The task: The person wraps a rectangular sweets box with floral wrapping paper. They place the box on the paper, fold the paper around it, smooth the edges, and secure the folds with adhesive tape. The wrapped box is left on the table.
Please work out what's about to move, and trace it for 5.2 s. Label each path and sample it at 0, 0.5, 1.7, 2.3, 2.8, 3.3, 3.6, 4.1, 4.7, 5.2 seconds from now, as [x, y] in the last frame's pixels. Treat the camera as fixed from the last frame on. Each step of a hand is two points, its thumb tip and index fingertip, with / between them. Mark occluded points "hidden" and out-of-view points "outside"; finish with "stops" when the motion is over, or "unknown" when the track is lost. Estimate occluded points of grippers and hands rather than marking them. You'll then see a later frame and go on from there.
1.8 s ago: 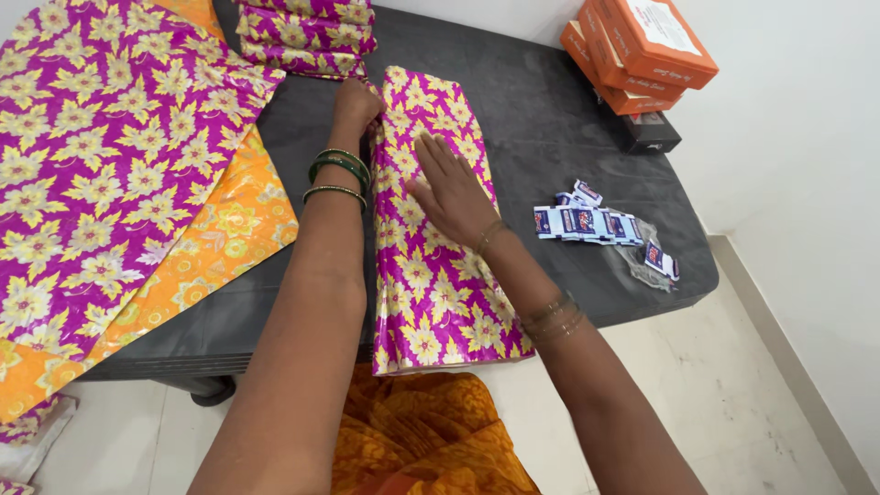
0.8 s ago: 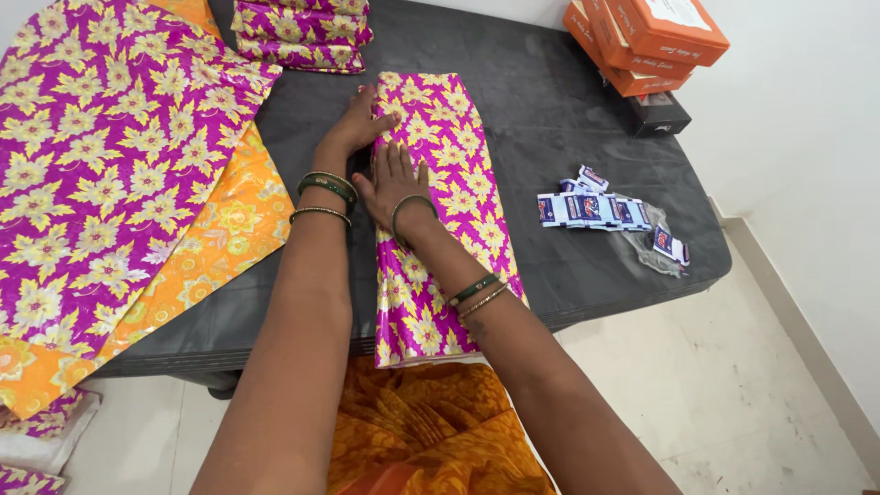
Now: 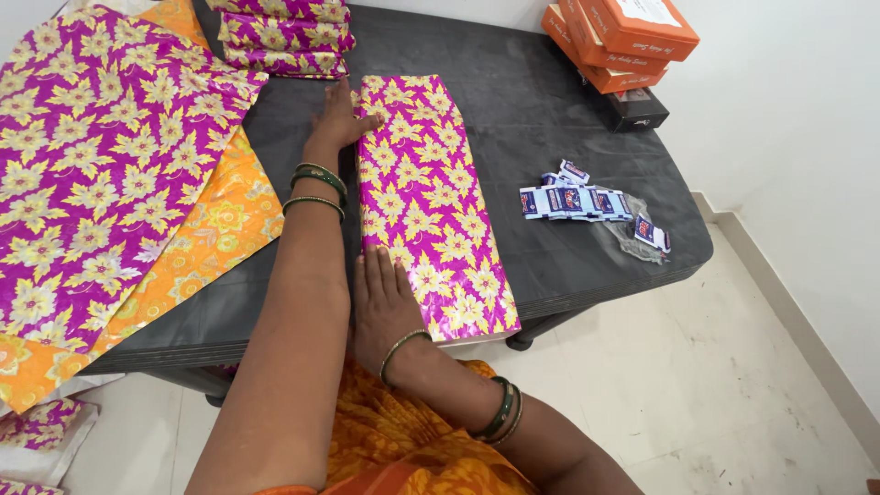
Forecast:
box wrapped in magenta floral paper: [426, 199] [428, 202] [429, 208] [430, 205] [424, 210] [420, 215] [412, 219] [409, 219] stops
left hand: [383, 123]/[340, 78] [414, 155]/[391, 117] [417, 184]/[399, 155] [359, 327]/[385, 288] [362, 333]/[389, 308] [377, 326]/[364, 305] [394, 344]/[369, 316] [405, 354]/[395, 342] [401, 354]/[383, 341] [400, 353]/[388, 350]
right hand: [347, 319]/[366, 258] [333, 358]/[367, 285] [475, 182]/[471, 162] [502, 323]/[511, 272] [538, 307]/[538, 275] [393, 359]/[412, 332] [426, 351]/[422, 331] [434, 335]/[431, 335] [411, 338]/[413, 336] [412, 338]/[411, 332]

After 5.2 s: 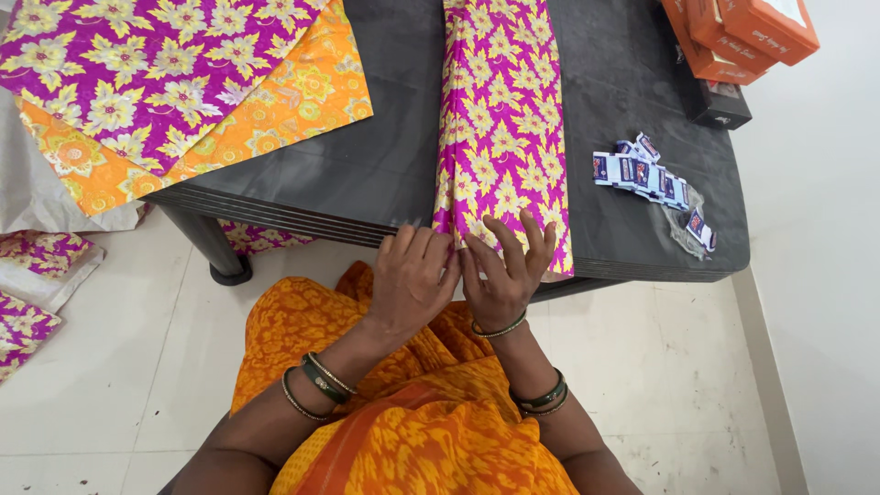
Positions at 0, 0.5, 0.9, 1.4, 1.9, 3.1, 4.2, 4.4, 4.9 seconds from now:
box wrapped in magenta floral paper: [502, 124] [502, 123] [501, 125] [511, 124] [514, 127] [515, 125] [511, 125] [509, 120] [522, 124]
left hand: [456, 254]/[447, 246] [439, 253]/[432, 249] [435, 235]/[427, 240] [460, 207]/[435, 211] [453, 219]/[452, 216] [457, 18]/[445, 25] [528, 105]/[509, 67] [501, 61]/[483, 27] [521, 30]/outside
right hand: [467, 246]/[470, 239] [443, 259]/[454, 227] [431, 254]/[441, 230] [494, 232]/[498, 210] [463, 221]/[477, 191] [449, 243]/[481, 192] [452, 244]/[483, 192] [455, 242]/[483, 189] [456, 240]/[490, 191]

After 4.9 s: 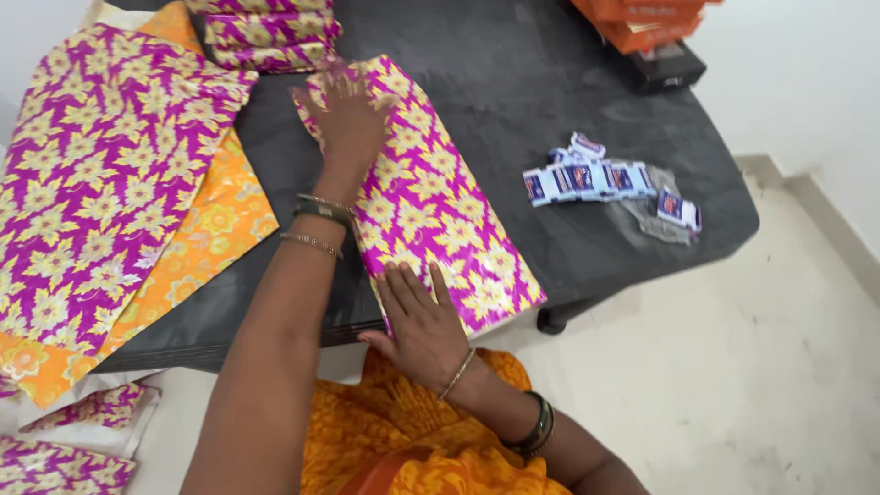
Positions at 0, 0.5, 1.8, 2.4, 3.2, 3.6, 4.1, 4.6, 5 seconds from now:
box wrapped in magenta floral paper: [408, 190] [401, 201] [397, 225] [396, 225] [400, 226] [397, 227] [398, 220] [397, 228] [392, 230]
left hand: [387, 98]/[352, 62] [418, 177]/[396, 137] [343, 356]/[357, 324] [345, 358]/[365, 336] [338, 366]/[361, 347] [342, 376]/[363, 360] [334, 380]/[362, 363] [346, 369]/[367, 353] [353, 361]/[367, 352]
right hand: [360, 336]/[383, 274] [415, 188]/[409, 144] [503, 301]/[489, 262] [495, 319]/[502, 280] [509, 320]/[512, 318] [504, 328]/[497, 324] [511, 323]/[490, 318] [499, 331]/[482, 326] [499, 336]/[485, 338]

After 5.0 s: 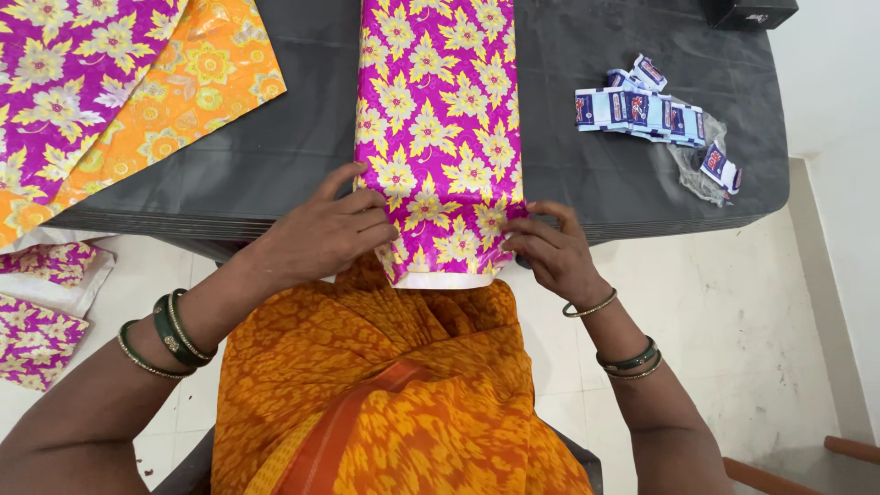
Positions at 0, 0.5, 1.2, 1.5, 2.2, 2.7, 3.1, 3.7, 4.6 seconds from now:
box wrapped in magenta floral paper: [437, 102] [438, 98] [437, 99] [439, 97] [434, 81] [435, 69] [432, 69] stops
left hand: [370, 238]/[387, 232] [392, 234]/[403, 216] [378, 243]/[390, 219] [369, 241]/[393, 215] [380, 235]/[397, 205] [385, 210]/[386, 193] [389, 210]/[391, 190] [392, 194]/[388, 181] [395, 172]/[392, 149]
right hand: [520, 246]/[508, 245] [490, 231]/[495, 227] [489, 232]/[486, 218] [483, 236]/[485, 211] [503, 220]/[492, 206] [503, 199]/[506, 195] [492, 199]/[503, 194] [491, 186]/[502, 177] [489, 185]/[476, 158]

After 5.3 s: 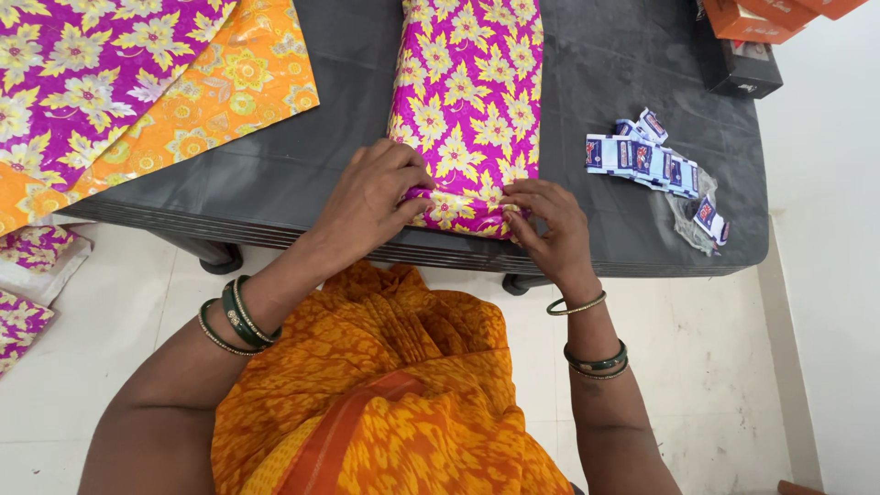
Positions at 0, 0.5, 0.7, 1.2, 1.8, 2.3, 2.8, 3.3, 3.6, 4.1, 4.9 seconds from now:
box wrapped in magenta floral paper: [467, 102] [465, 99] [467, 97] [465, 93] [470, 91] [475, 88] [496, 86] [492, 97] [504, 88] stops
left hand: [429, 205]/[427, 184] [428, 194]/[426, 189] [430, 193]/[425, 189] [430, 192]/[438, 184] [434, 182]/[430, 153] [430, 170]/[426, 129] [501, 230]/[520, 191] [491, 230]/[513, 186] [465, 211]/[485, 180] [434, 190]/[462, 163] [442, 214]/[462, 177]
right hand: [504, 212]/[508, 201] [505, 205]/[507, 204] [504, 205]/[507, 201] [504, 202]/[506, 187] [498, 193]/[518, 173] [503, 184]/[528, 148] [512, 170]/[527, 141] [524, 187]/[538, 156] [498, 214]/[516, 175] [504, 211]/[520, 174] [457, 220]/[473, 183]

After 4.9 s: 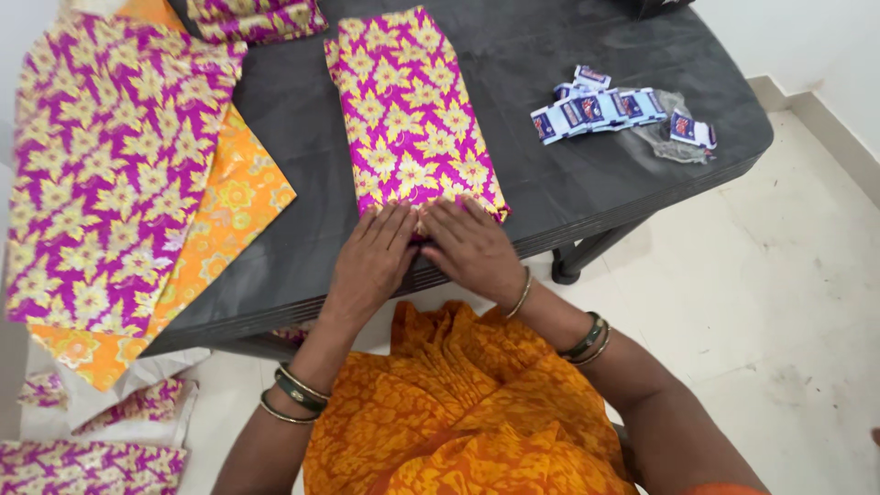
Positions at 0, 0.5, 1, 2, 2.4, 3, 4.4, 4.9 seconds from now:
box wrapped in magenta floral paper: [410, 124] [399, 138] [394, 133] [396, 144] [398, 150] [389, 149] [386, 158] [392, 151]
left hand: [413, 249]/[412, 211] [394, 258]/[398, 230] [397, 260]/[399, 225] [419, 251]/[399, 211] [428, 259]/[406, 216] [400, 258]/[382, 223] [456, 288]/[480, 242] [496, 266]/[499, 209]
right hand: [424, 249]/[423, 212] [455, 243]/[446, 222] [453, 246]/[484, 169] [414, 252]/[430, 197] [424, 258]/[432, 210] [437, 251]/[447, 210] [531, 226]/[509, 208] [496, 248]/[516, 202]

